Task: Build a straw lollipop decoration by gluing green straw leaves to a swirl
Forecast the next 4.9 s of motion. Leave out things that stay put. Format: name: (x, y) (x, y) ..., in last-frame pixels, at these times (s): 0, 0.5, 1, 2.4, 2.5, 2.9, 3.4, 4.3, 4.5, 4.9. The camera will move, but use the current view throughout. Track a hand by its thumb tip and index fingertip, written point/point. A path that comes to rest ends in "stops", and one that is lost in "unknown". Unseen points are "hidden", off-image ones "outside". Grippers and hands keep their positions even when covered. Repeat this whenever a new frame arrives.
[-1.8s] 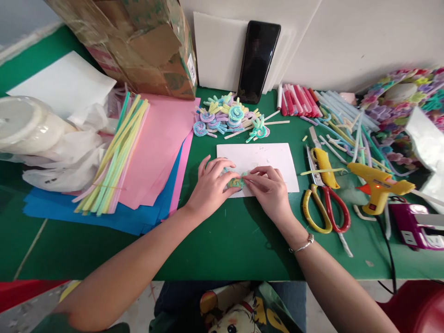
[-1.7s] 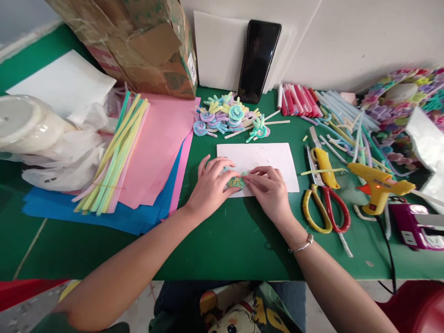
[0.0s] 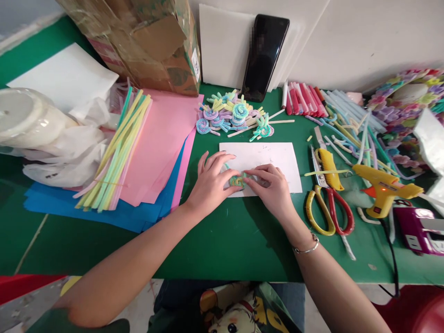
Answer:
left hand: (240, 186)/(239, 179) (240, 185)/(239, 180) (239, 185)/(241, 175) (239, 186)/(243, 178) (239, 186)/(243, 178) (238, 185)/(241, 176) (239, 186)/(240, 176) (237, 176)/(238, 171) (222, 158)/(225, 157) (216, 155)/(213, 174)

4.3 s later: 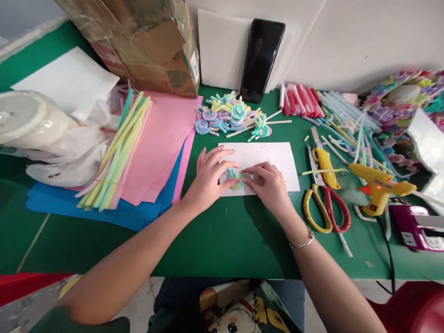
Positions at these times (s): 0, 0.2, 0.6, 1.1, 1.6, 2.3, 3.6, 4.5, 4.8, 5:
left hand: (235, 175)/(237, 170) (221, 157)/(223, 157) (215, 154)/(212, 174) (221, 168)/(210, 164) (219, 166)/(214, 165) (220, 167)/(215, 166) (238, 187)/(238, 179) (231, 181)/(233, 175) stops

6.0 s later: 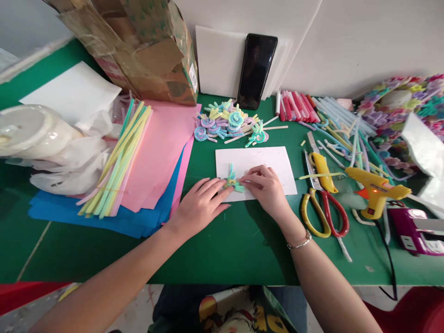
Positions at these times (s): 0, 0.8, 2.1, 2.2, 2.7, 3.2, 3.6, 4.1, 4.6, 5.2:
left hand: (229, 202)/(232, 190) (226, 198)/(232, 189) (226, 194)/(234, 184) (227, 192)/(232, 184) (233, 188)/(232, 185) (233, 187)/(232, 186) (233, 187)/(231, 185) (229, 183)/(228, 183) (231, 181)/(230, 180) (208, 161)/(209, 163)

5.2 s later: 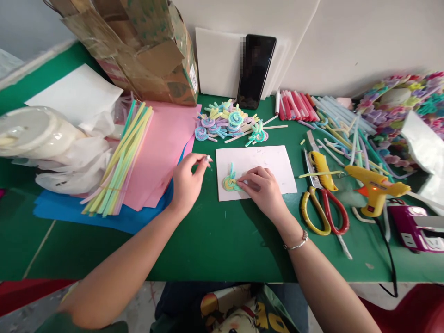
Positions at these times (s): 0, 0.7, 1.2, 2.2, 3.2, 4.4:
left hand: (209, 160)/(209, 162) (214, 168)/(212, 167) (226, 175)/(223, 174) (231, 185)/(229, 186) (217, 179)/(232, 174) (226, 185)/(222, 178)
right hand: (239, 182)/(237, 182) (241, 181)/(237, 181) (244, 179)/(240, 176) (242, 190)/(243, 198) (234, 199)/(234, 171) (285, 166)/(281, 161)

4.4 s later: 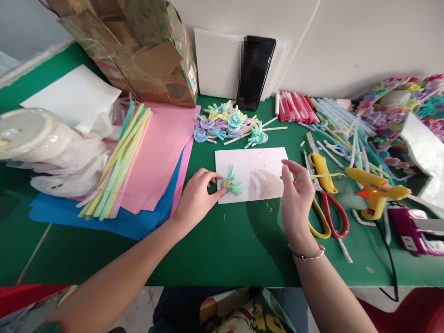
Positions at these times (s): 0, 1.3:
green and yellow swirl lollipop decoration with leaves: (231, 184) (249, 172)
left hand: (225, 187)/(222, 180) (241, 183)/(245, 183)
right hand: (285, 168)/(281, 163) (252, 183)/(245, 184)

